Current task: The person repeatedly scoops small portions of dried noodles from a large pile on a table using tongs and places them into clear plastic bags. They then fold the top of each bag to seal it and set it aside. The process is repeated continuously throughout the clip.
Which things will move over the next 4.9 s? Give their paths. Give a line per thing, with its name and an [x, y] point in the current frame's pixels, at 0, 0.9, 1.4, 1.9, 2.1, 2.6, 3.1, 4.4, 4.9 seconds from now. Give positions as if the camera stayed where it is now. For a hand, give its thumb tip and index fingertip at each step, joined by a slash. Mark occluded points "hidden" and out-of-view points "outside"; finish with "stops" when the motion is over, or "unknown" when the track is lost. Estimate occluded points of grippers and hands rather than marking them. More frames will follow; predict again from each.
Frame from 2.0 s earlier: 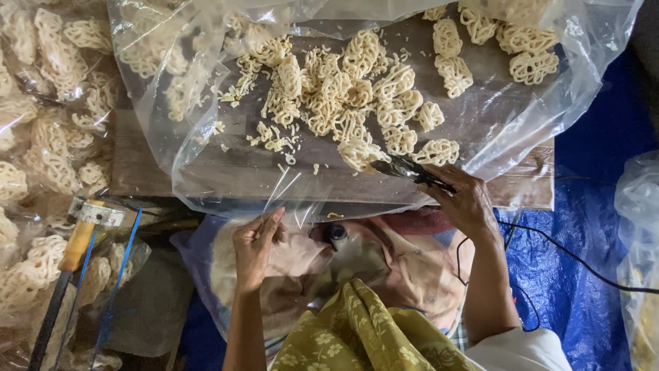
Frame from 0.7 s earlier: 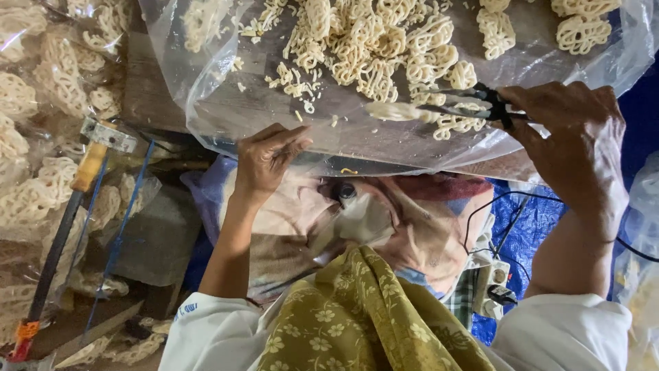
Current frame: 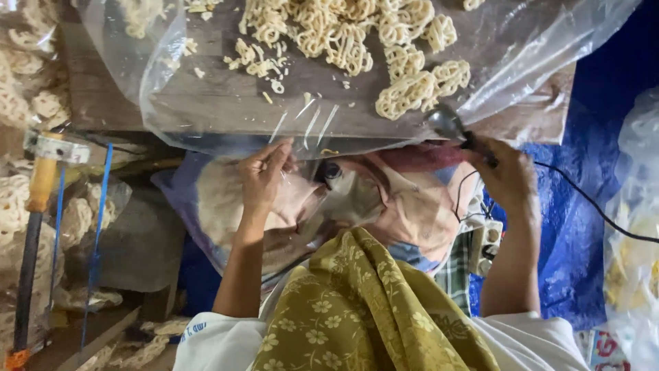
black metal tongs: [461, 134] [411, 91] [415, 128] [497, 43] [490, 34] [505, 17] [478, 41] [382, 77] [379, 84]
small clear plastic bag: [304, 132] [322, 124] [349, 167] [338, 162] [329, 157] [323, 138] [320, 115] [311, 117] [306, 140]
dried noodle piece: [405, 96] [368, 81] [354, 162] [337, 169] [328, 169] [322, 154] [313, 127] [317, 145] [310, 151]
dried noodle piece: [474, 3] [474, 3] [474, 3] [474, 3] [474, 3] outside [369, 71] [308, 115] hidden
left hand: [287, 149]/[290, 140] [307, 138]/[314, 136] [339, 183]/[339, 168] [331, 186]/[331, 141] [325, 187]/[320, 140] [319, 170]/[319, 139] [307, 151]/[300, 109] [323, 142]/[278, 86] [273, 120]/[287, 115]
right hand: [464, 154]/[471, 137] [409, 116]/[414, 92] [418, 153]/[421, 123] [492, 57]/[507, 47] [492, 47]/[510, 29] [509, 32]/[513, 23] [491, 54]/[492, 14] [376, 89]/[381, 63] [344, 92]/[338, 105]

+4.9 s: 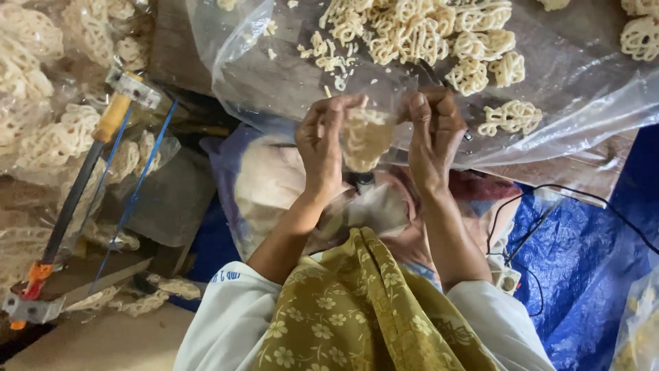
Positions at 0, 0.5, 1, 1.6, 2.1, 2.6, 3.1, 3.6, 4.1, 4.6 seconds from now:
small clear plastic bag: [367, 132] [304, 137] [189, 160] [130, 199] [123, 199] [124, 197] [142, 190] [271, 187] [336, 189] [310, 179]
dried noodle piece: [364, 144] [303, 146] [190, 163] [137, 202] [129, 201] [131, 200] [146, 197] [271, 190] [334, 192] [313, 186]
left hand: [342, 105]/[355, 104] [257, 115]/[251, 113] [145, 168]/[138, 158] [94, 218]/[102, 243] [91, 217]/[92, 237] [88, 215]/[71, 221] [121, 198]/[109, 191] [248, 178]/[247, 167] [278, 168]/[312, 156] [315, 187]/[307, 158]
right hand: [417, 94]/[406, 106] [345, 100]/[353, 98] [220, 131]/[216, 127] [117, 156]/[122, 157] [108, 157]/[113, 159] [110, 156]/[116, 156] [136, 153]/[149, 158] [280, 158]/[283, 159] [362, 155]/[351, 162] [379, 144]/[375, 124]

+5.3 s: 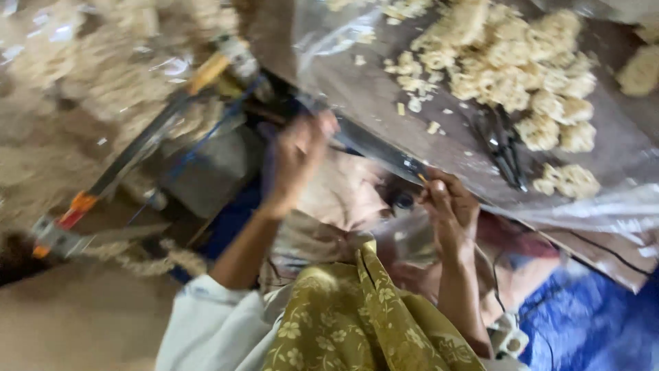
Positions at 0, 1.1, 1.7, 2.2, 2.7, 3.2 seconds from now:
black metal tongs: [501, 147] [501, 147] [501, 147] [502, 139] [578, 66] [588, 55]
small clear plastic bag: hidden [429, 215] [427, 210] [357, 169] [351, 141] [354, 139]
left hand: [330, 126]/[332, 123] [427, 215]/[426, 210] [411, 202]/[417, 198] [345, 156]/[348, 149] [335, 151]/[340, 143] [341, 148]/[346, 153]
right hand: [440, 184]/[434, 171] [451, 224]/[453, 205] [467, 201]/[468, 201] [486, 154]/[511, 135] [584, 85]/[587, 92] [597, 61]/[598, 81]

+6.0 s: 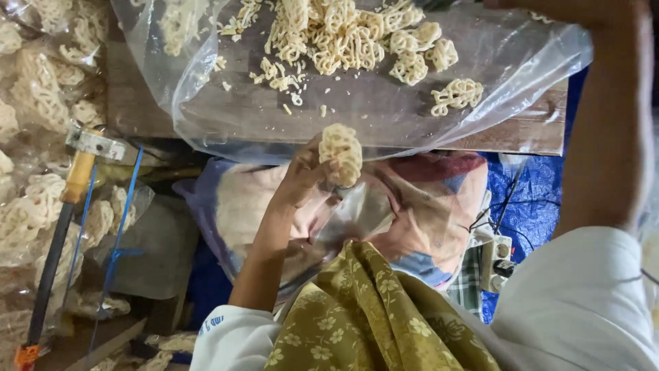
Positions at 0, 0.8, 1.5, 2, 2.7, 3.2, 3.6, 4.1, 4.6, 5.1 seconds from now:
black metal tongs: hidden outside [468, 27] [468, 57] [467, 96] [439, 158] [445, 153] [447, 142] [438, 113] [436, 76]
small clear plastic bag: [340, 153] [312, 145] [324, 128] [347, 116] [313, 143] [318, 150] [320, 152] [324, 153] [324, 146] [334, 154]
dried noodle piece: [340, 156] [311, 157] [324, 143] [343, 123] [314, 155] [320, 161] [321, 164] [324, 165] [318, 157] [323, 164]
dried noodle piece: hidden outside [426, 7] [424, 48] [420, 102] [410, 112] [410, 112] [410, 112] [389, 107] [387, 113]
left hand: [336, 168]/[338, 133] [307, 163]/[307, 152] [326, 165]/[318, 139] [342, 155]/[339, 111] [307, 177]/[302, 147] [315, 184]/[306, 152] [316, 186]/[307, 156] [322, 186]/[312, 151] [310, 180]/[308, 142] [307, 182]/[314, 142]
right hand: [499, 17]/[504, 4] [478, 7]/[483, 12] [488, 43]/[489, 32] unknown

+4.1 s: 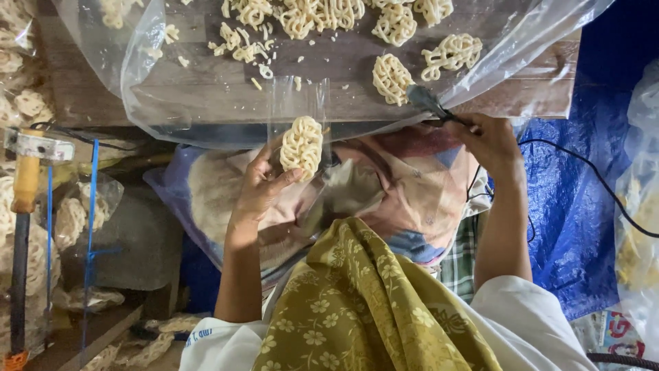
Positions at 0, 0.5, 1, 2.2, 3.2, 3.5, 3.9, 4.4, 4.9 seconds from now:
black metal tongs: [441, 111] [430, 80] [426, 35] [383, 60] [411, 32] [412, 25] [408, 62] [385, 55] [365, 70]
small clear plastic bag: [300, 135] [298, 129] [309, 139] [320, 129] [318, 116] [322, 110] [325, 113] [325, 96] [330, 101]
dried noodle piece: [302, 148] [292, 142] [296, 150] [305, 151] [309, 145] [311, 138] [318, 138] [319, 118] [334, 116]
dried noodle piece: [392, 79] [369, 79] [367, 87] [340, 114] [324, 95] [323, 90] [323, 105] [324, 88] hidden
left hand: [300, 173]/[287, 133] [283, 169]/[280, 124] [279, 173]/[287, 125] [307, 165]/[314, 138] [308, 161]/[310, 115] [308, 156]/[302, 109] [317, 158]/[313, 113] [318, 146]/[300, 88] [323, 127]/[304, 74]
right hand: [448, 129]/[453, 119] [449, 96]/[449, 83] [466, 35]/[451, 18] [422, 57]/[403, 37] [445, 38]/[429, 13] [443, 33]/[429, 5] [438, 64]/[418, 34] [388, 71]/[392, 39] [368, 71]/[356, 73]

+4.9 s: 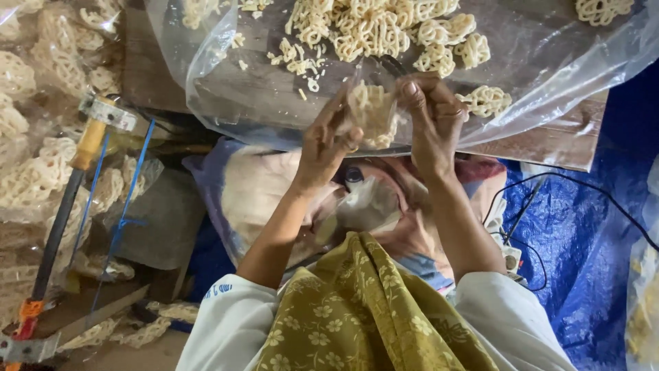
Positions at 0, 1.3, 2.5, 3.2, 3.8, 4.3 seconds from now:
small clear plastic bag: [372, 108] [276, 135] [119, 225] [113, 225] [106, 231] [187, 186]
dried noodle piece: [373, 122] [276, 140] [125, 227] [119, 228] [113, 233] [189, 196]
left hand: [363, 129]/[353, 82] [235, 115]/[236, 99] [81, 245]/[91, 272] [79, 246]/[74, 257] [72, 253]/[66, 267] [174, 185]/[173, 175]
right hand: [410, 87]/[398, 88] [318, 96]/[312, 89] [101, 181]/[108, 182] [94, 182]/[99, 182] [90, 186]/[97, 189] [189, 163]/[190, 143]

